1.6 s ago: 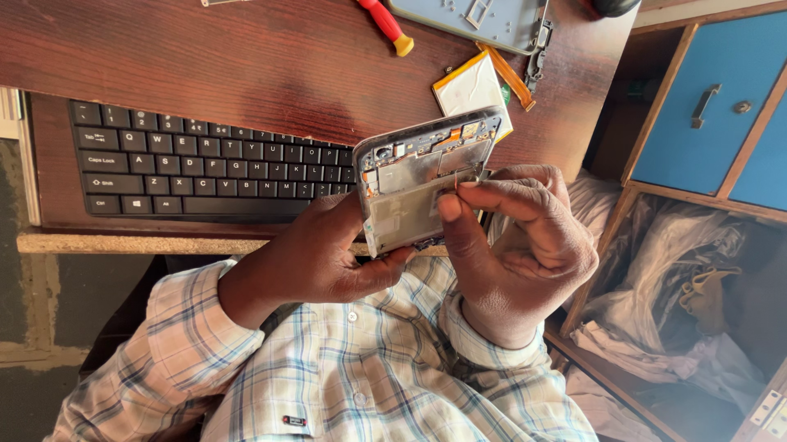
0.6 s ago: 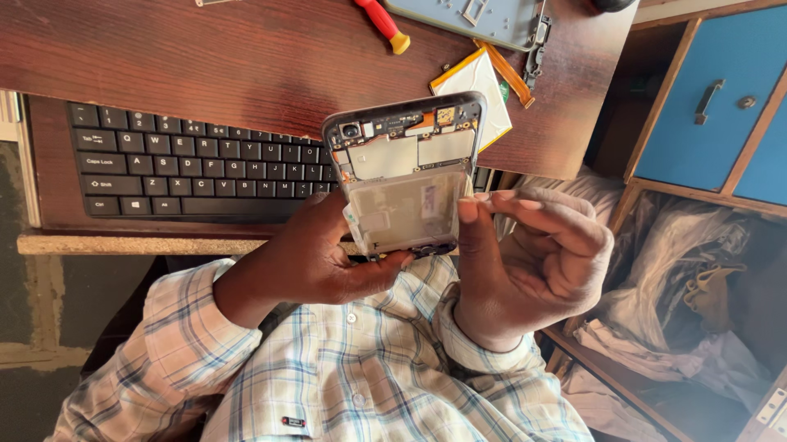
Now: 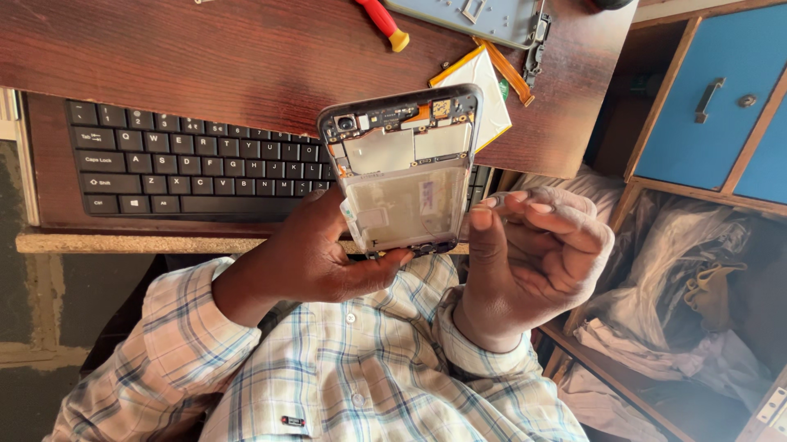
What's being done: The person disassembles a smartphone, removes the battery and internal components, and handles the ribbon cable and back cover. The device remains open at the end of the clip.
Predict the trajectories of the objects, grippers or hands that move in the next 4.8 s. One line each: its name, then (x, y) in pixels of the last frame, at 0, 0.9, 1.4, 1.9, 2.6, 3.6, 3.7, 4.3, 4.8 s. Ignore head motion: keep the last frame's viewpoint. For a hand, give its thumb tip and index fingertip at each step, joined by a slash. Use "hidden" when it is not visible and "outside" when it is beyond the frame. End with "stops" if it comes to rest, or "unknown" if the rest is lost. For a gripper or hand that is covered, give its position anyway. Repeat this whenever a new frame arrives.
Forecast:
opened smartphone chassis: (402, 171) (401, 148) (403, 146) (396, 143) (390, 138) (339, 100) (343, 117) (358, 115) (355, 89)
white phone battery with yellow edges: (481, 91) (481, 91) (481, 91) (481, 91) (481, 91) (481, 91) (481, 91) (555, 130) (525, 189)
left hand: (400, 266)/(404, 191) (403, 255)/(412, 167) (405, 248)/(411, 163) (400, 248)/(404, 158) (384, 223)/(385, 134) (341, 169)/(326, 99) (344, 169)/(322, 102) (364, 169)/(350, 148) (388, 195)/(300, 109)
right hand: (479, 213)/(533, 219) (400, 238)/(484, 192) (432, 203)/(475, 171) (461, 200)/(479, 181) (483, 213)/(475, 193) (453, 156)/(526, 125) (453, 144)/(529, 110) (461, 155)/(535, 113) (460, 194)/(473, 203)

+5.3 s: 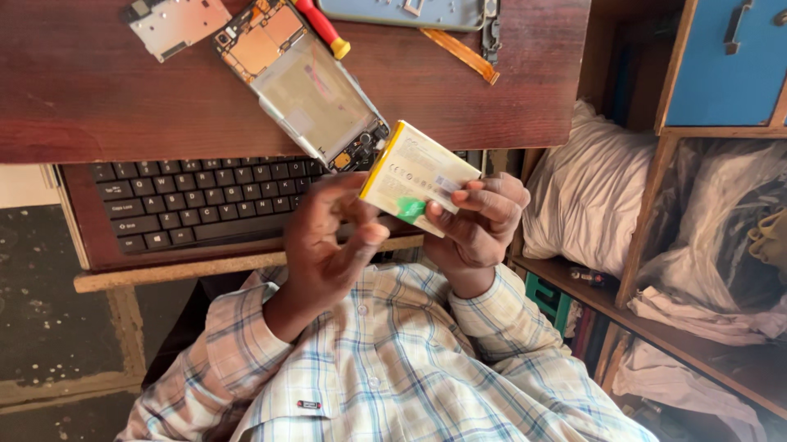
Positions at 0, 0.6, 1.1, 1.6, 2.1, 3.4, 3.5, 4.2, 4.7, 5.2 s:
white phone battery with yellow edges: (418, 178) (379, 171) (383, 183) (402, 193) (389, 217) (404, 186) (404, 185) (397, 179) stops
left hand: (383, 228)/(371, 178) (353, 192)/(350, 194) (360, 201)/(362, 197) (380, 217)/(372, 182) (381, 214)/(377, 174) (372, 201)/(363, 179) (372, 200)/(363, 178) (358, 189)/(365, 175) (353, 187)/(356, 195) (343, 185)/(347, 195)
right hand: (419, 205)/(431, 214) (432, 202)/(441, 172) (427, 185)/(414, 183) (429, 194)/(421, 185) (408, 218)/(416, 215) (414, 207)/(410, 199) (415, 210)/(410, 202) (429, 194)/(408, 196) (436, 188)/(414, 191) (436, 188)/(417, 190)

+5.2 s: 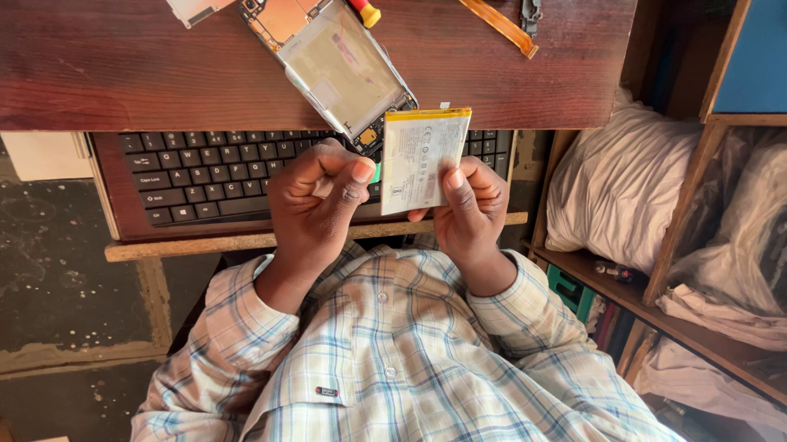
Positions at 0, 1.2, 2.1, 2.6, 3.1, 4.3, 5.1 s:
white phone battery with yellow edges: (423, 160) (409, 162) (378, 192) (383, 192) (383, 190) (197, 81) (166, 113)
orange ribbon cable: (499, 23) (499, 23) (499, 23) (499, 23) (499, 23) (473, 52) (374, 70)
left hand: (363, 168)/(366, 179) (389, 171)/(378, 152) (370, 188)/(384, 162) (373, 186)/(382, 152) (372, 182)/(367, 145) (182, 104)/(113, 58) (179, 138)/(131, 119)
right hand: (459, 174)/(438, 176) (420, 198)/(423, 177) (434, 201)/(459, 165) (424, 195)/(435, 172) (424, 195)/(434, 175) (459, 139)/(496, 75) (405, 87)/(428, 76)

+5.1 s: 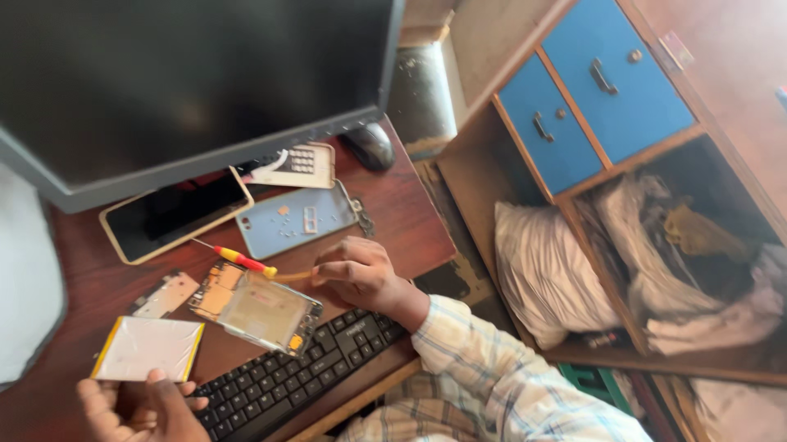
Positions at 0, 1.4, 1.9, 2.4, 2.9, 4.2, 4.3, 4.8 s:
white phone battery with yellow edges: (149, 349) (120, 285) stops
orange ribbon cable: (293, 277) (253, 260) (256, 252) (271, 244) (266, 245) (267, 244) (268, 245) (259, 256)
left hand: (157, 365)/(122, 361) (230, 275)/(189, 253) (229, 276)/(200, 250) (237, 279)/(211, 256) (236, 275)/(210, 257) (234, 268)/(209, 253) (230, 270)/(209, 254) (202, 268)/(200, 269)
right hand: (313, 283)/(320, 275) (294, 257)/(285, 248) (298, 252)/(293, 240) (310, 241)/(311, 222) (314, 243)/(311, 217) (316, 238)/(316, 218) (315, 239)/(316, 217) (305, 249)/(302, 244)

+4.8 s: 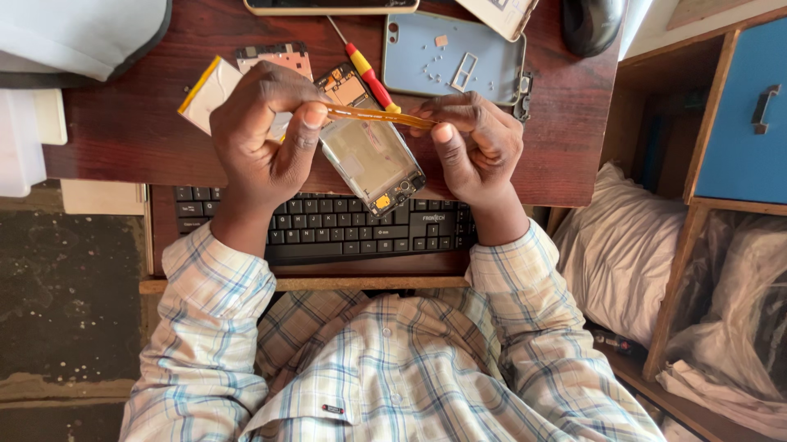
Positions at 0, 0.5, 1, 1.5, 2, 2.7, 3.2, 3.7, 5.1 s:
orange ribbon cable: (378, 115) (357, 118) (349, 119) (339, 110) (339, 113) (344, 121) (340, 131) (328, 121) (340, 124)
black phone speaker module: (524, 97) (524, 97) (524, 97) (524, 97) (524, 97) (524, 97) (524, 97) (524, 97) (526, 115)
left hand: (323, 103)/(315, 106) (347, 117)/(326, 99) (358, 124)/(342, 120) (327, 107)/(336, 132) (297, 99)/(335, 128) (312, 97)/(323, 102) (327, 108)/(317, 117) (319, 107)/(309, 101) (329, 96)/(317, 89)
right hand: (437, 123)/(428, 118) (410, 135)/(413, 136) (410, 136)/(406, 140) (391, 149)/(390, 155) (387, 150)/(390, 158) (396, 156)/(401, 162) (486, 95)/(508, 82) (490, 49)/(505, 24) (540, 128)/(538, 118)

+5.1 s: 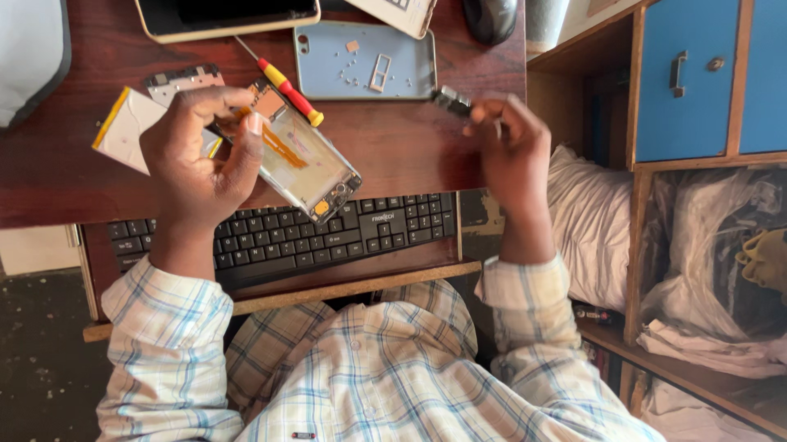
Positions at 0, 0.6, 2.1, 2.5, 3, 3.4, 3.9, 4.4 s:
black phone speaker module: (456, 103) (423, 84) (355, 71) (367, 58) (374, 82) (349, 49) (393, 30) (385, 50)
right hand: (477, 113)/(474, 105) (450, 69)/(450, 73) (387, 57)/(385, 54) (402, 42)/(399, 39) (406, 67)/(407, 65) (384, 36)/(382, 34) (429, 25)/(427, 23) (416, 37)/(416, 43)

